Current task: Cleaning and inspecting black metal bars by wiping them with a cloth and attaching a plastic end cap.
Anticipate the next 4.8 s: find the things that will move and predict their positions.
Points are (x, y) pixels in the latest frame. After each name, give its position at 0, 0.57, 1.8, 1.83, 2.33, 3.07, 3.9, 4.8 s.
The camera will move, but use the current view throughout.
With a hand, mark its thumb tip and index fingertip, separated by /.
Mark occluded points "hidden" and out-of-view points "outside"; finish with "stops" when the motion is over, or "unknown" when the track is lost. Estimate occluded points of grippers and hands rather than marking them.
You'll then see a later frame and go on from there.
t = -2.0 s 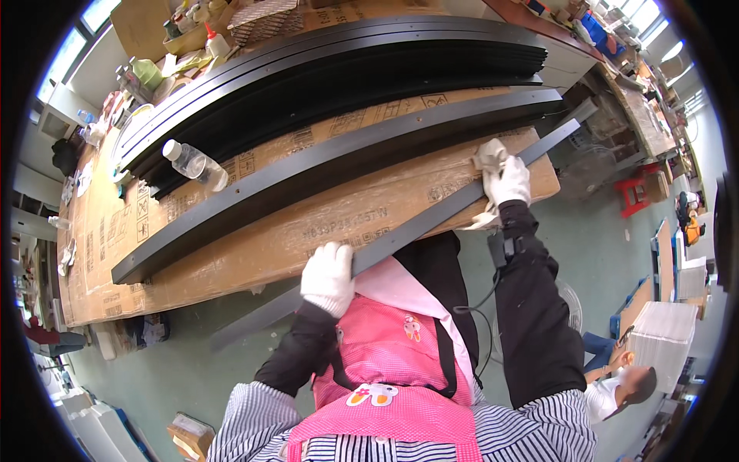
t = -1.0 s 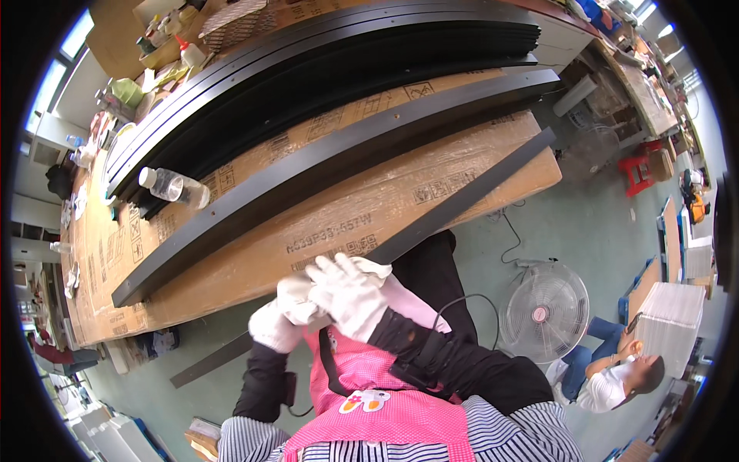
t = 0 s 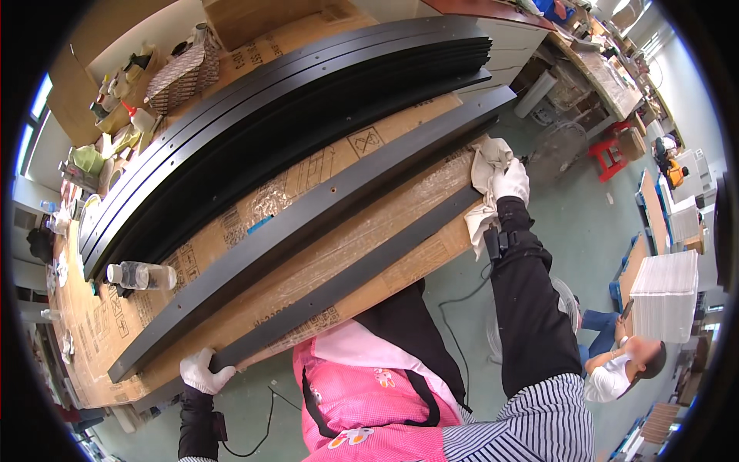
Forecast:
long flat black metal bar: (289, 318) (282, 317) (243, 341) (243, 340) (251, 338) (248, 338) (241, 340) (261, 327)
beige wiping cloth: (488, 173) (495, 196) (284, 309) (286, 309) (301, 303) (285, 312) (278, 322) (280, 229)
left hand: (239, 369)/(213, 356) (241, 362)/(219, 345) (246, 355)/(226, 347) stops
right hand: (499, 169)/(509, 164) (458, 186)/(471, 171) (288, 339)/(264, 326) (293, 338)/(269, 326) (314, 331)/(284, 323) (305, 335)/(274, 330) (293, 347)/(269, 342) (270, 191)/(288, 172)

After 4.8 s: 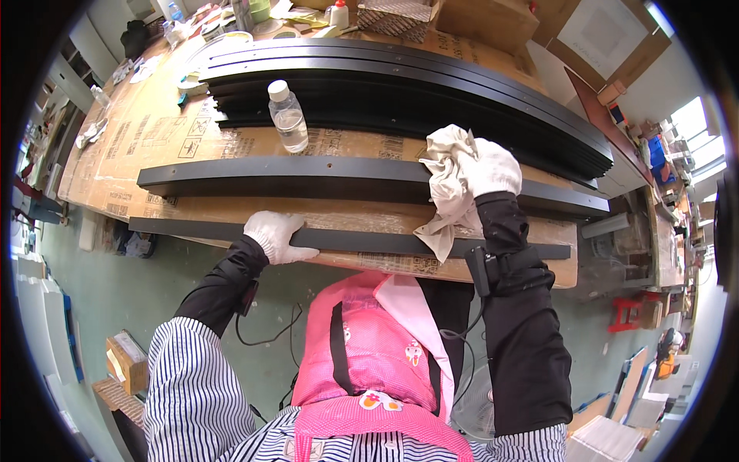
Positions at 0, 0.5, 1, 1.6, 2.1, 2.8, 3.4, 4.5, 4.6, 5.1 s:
long flat black metal bar: (346, 240) (352, 241) (400, 282) (404, 307) (402, 309) (398, 309) (410, 307) (412, 315) stops
beige wiping cloth: (450, 179) (463, 186) stops
small metal scraper blade: hidden hidden (540, 295) (495, 298) (488, 302) (494, 296) (499, 294) (448, 310) (441, 316) (445, 316)
left hand: (314, 254)/(293, 230) (313, 254)/(292, 232) (297, 311)/(280, 289) (287, 355)/(283, 326) (286, 356)/(282, 327) (288, 355)/(280, 327) (293, 349)/(287, 323) (313, 352)/(304, 331) stops
right hand: (453, 151)/(469, 149) (476, 138)/(504, 132) (544, 295)/(537, 292) (497, 305)/(501, 295) (491, 310)/(493, 299) (496, 305)/(500, 294) (502, 303)/(503, 292) (452, 320)/(455, 307) (449, 324)/(452, 311) (450, 326)/(453, 312)

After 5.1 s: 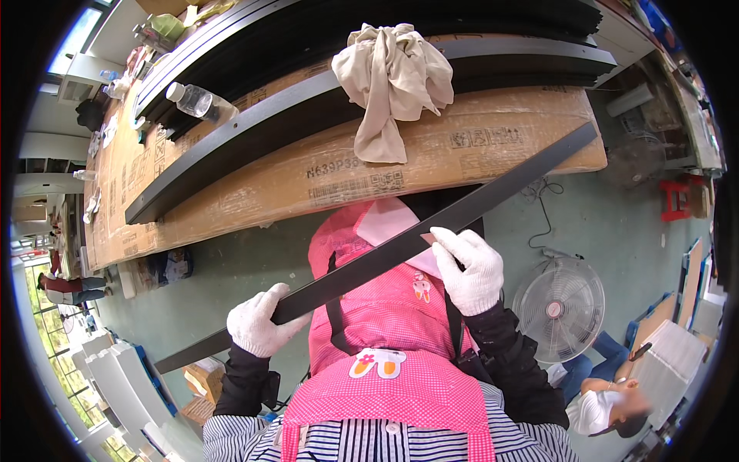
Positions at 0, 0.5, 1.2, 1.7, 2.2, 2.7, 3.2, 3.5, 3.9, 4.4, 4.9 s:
long flat black metal bar: (404, 245) (404, 244) (404, 245) (403, 244) (404, 245) (416, 237) (424, 233) (426, 231) (425, 231) (429, 229) (368, 256)
small metal scraper blade: (427, 237) (431, 233) (431, 234) (429, 235) (435, 229) (384, 258) (397, 243) (399, 244) (398, 244) (387, 246) (509, 166)
left hand: (304, 317)/(286, 291) (303, 317)/(285, 290) (304, 316)/(285, 289) (303, 314)/(285, 288) (305, 315)/(285, 289) (310, 310)/(289, 287) (315, 313)/(293, 286) (316, 313)/(294, 286) (316, 314)/(296, 287) (317, 309)/(298, 283) (263, 326)/(249, 309)
right hand: (438, 248)/(436, 230) (440, 245)/(439, 229) (440, 245)/(440, 227) (439, 246)/(439, 228) (443, 240)/(442, 221) (397, 267)/(395, 251) (407, 256)/(405, 239) (409, 258)/(407, 241) (410, 257)/(409, 239) (405, 260)/(398, 242) (510, 171)/(512, 160)

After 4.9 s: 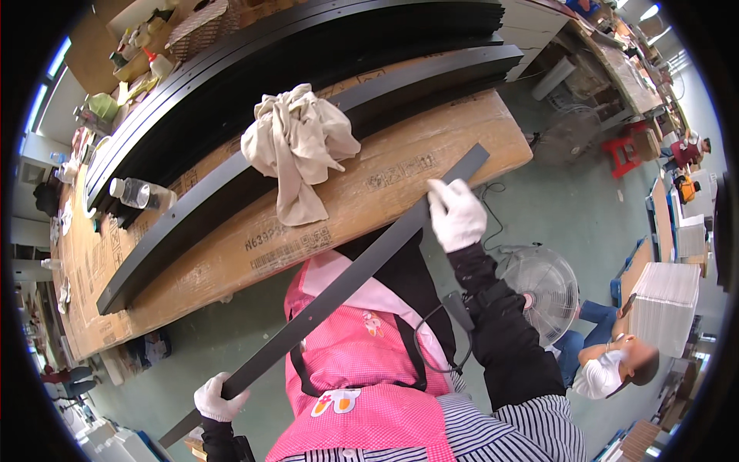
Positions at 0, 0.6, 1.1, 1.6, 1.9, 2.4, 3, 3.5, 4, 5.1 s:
long flat black metal bar: (323, 306) (319, 301) (325, 287) (320, 302) (321, 304) (325, 307) (348, 286) (356, 289) (387, 255) (409, 242)
small metal scraper blade: (430, 191) (400, 212) (490, 142) (461, 140) (439, 155) (435, 163) (377, 249) (383, 246) (439, 179) (380, 289)
left hand: (246, 391)/(229, 378) (240, 388)/(223, 376) (236, 388)/(221, 377) (246, 394)/(253, 411) (247, 391)/(253, 408) (250, 382)/(261, 410) (280, 363)/(281, 393) (285, 370)/(286, 401) (302, 348)/(300, 377) (331, 340)/(329, 365)
right hand: (431, 195)/(431, 185) (411, 217)/(408, 209) (496, 144)/(499, 142) (470, 146)/(471, 136) (443, 161)/(440, 151) (443, 167)/(441, 158) (391, 255)/(384, 244) (395, 251)/(389, 238) (449, 186)/(446, 174) (392, 296)/(387, 282)

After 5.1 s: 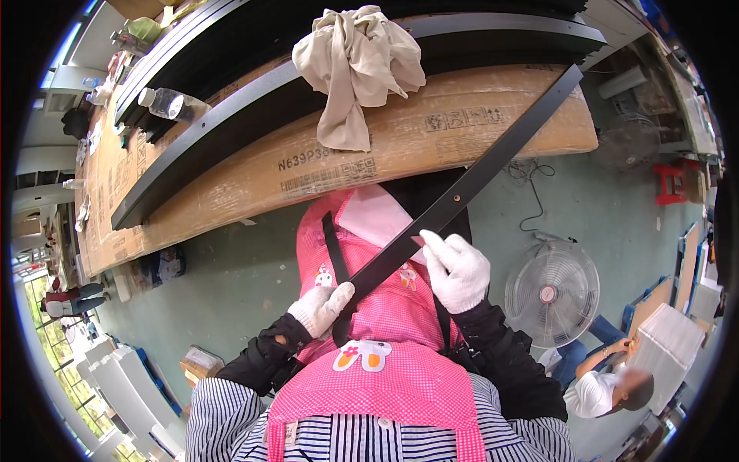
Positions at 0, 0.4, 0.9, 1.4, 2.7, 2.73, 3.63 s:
long flat black metal bar: (457, 198) (456, 198) (457, 198) (457, 197) (454, 194) (461, 185) (466, 184)
small metal scraper blade: (417, 239) (416, 240) (416, 242) (420, 239) (413, 224) (433, 203) (427, 202)
left hand: (351, 284)/(342, 310) (352, 283)/(343, 309) (351, 283)/(343, 310) (352, 282)/(343, 309) (347, 277)/(338, 311) (349, 275)/(339, 311) (295, 315)/(301, 336)
right hand: (428, 249)/(426, 233) (425, 253)/(422, 236) (426, 254)/(425, 238) (430, 251)/(428, 235) (425, 233)/(417, 220) (444, 213)/(438, 200) (441, 209)/(434, 199)

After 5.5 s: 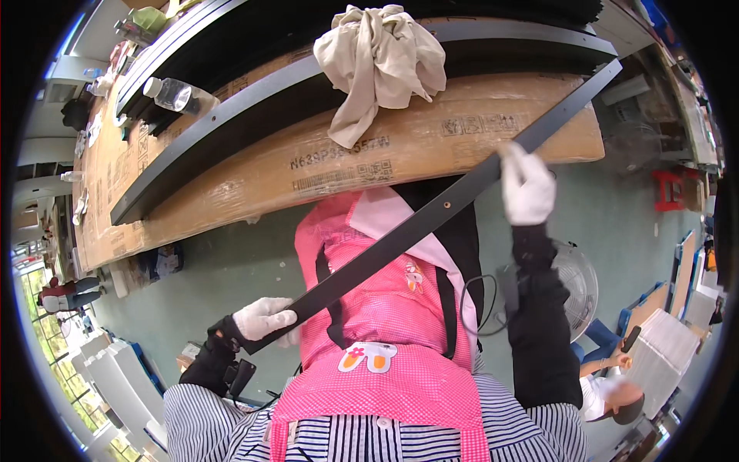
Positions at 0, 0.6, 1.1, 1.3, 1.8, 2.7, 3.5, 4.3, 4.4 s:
long flat black metal bar: (479, 179) (501, 166) (518, 152) (513, 166) (510, 161) (507, 165) (507, 166) (502, 171) (501, 170)
small metal scraper blade: (502, 151) (428, 212) (424, 220) (520, 153) (471, 189) (443, 228) (442, 231) (418, 248) (397, 265)
left hand: (296, 313)/(301, 325) (374, 269)/(371, 289) (416, 236)/(412, 256) (395, 258)/(405, 265) (360, 280)/(374, 278) (365, 249)/(391, 259) (367, 252)/(390, 263) (369, 234)/(403, 266) (363, 230)/(404, 261)
right hand: (503, 159)/(504, 146) (439, 227)/(432, 209) (439, 227)/(434, 213) (523, 164)/(526, 151) (477, 200)/(474, 187) (451, 242)/(450, 223) (450, 244)/(450, 224) (427, 262)/(426, 240) (409, 278)/(404, 259)

